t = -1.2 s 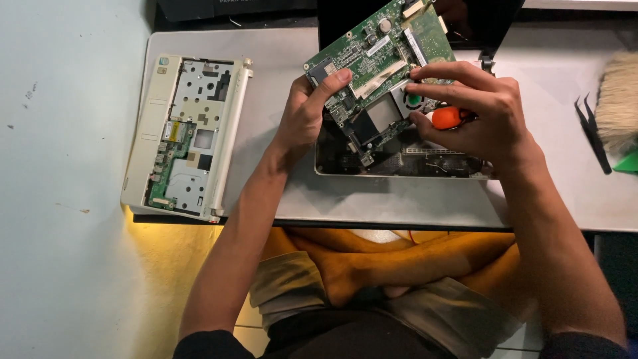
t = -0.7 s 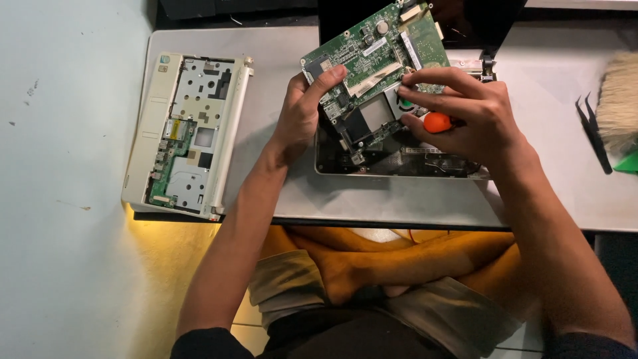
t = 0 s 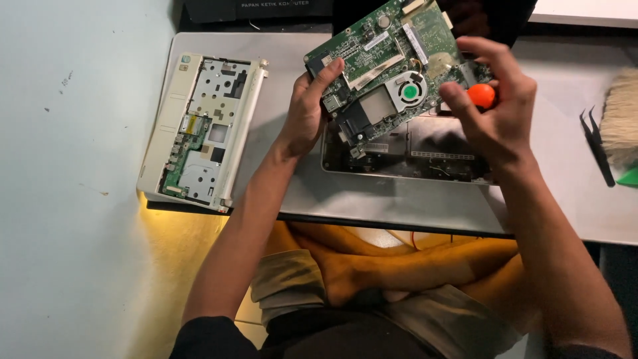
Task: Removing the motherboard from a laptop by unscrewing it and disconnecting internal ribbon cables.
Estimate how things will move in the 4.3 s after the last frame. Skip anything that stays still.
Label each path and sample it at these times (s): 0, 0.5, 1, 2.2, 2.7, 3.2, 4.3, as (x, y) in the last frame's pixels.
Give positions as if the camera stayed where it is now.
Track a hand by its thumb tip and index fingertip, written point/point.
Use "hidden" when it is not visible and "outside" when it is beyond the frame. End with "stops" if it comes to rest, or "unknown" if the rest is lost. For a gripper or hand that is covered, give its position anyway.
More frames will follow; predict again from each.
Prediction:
green laptop motherboard: (389, 72) (361, 72) (194, 151) (181, 146) (186, 149) stops
orange-handled screwdriver: (480, 96) (456, 112) (436, 125) (419, 136) (452, 105) (616, 89) (522, 136)
white laptop with black screen: (419, 108) (419, 108) (419, 108) (419, 108) (419, 108) (424, 94) (411, 120)
left hand: (334, 70)/(343, 62) (306, 100)/(318, 96) (156, 175)/(162, 190) (180, 196)/(160, 213) (362, 53)/(350, 33) (404, 13)/outside (356, 192)/(320, 136)
right hand: (445, 83)/(465, 44) (463, 82)/(453, 52) (407, 124)/(404, 95) (390, 145)/(394, 128) (462, 80)/(436, 91) (607, 75)/outside (474, 131)/(511, 121)

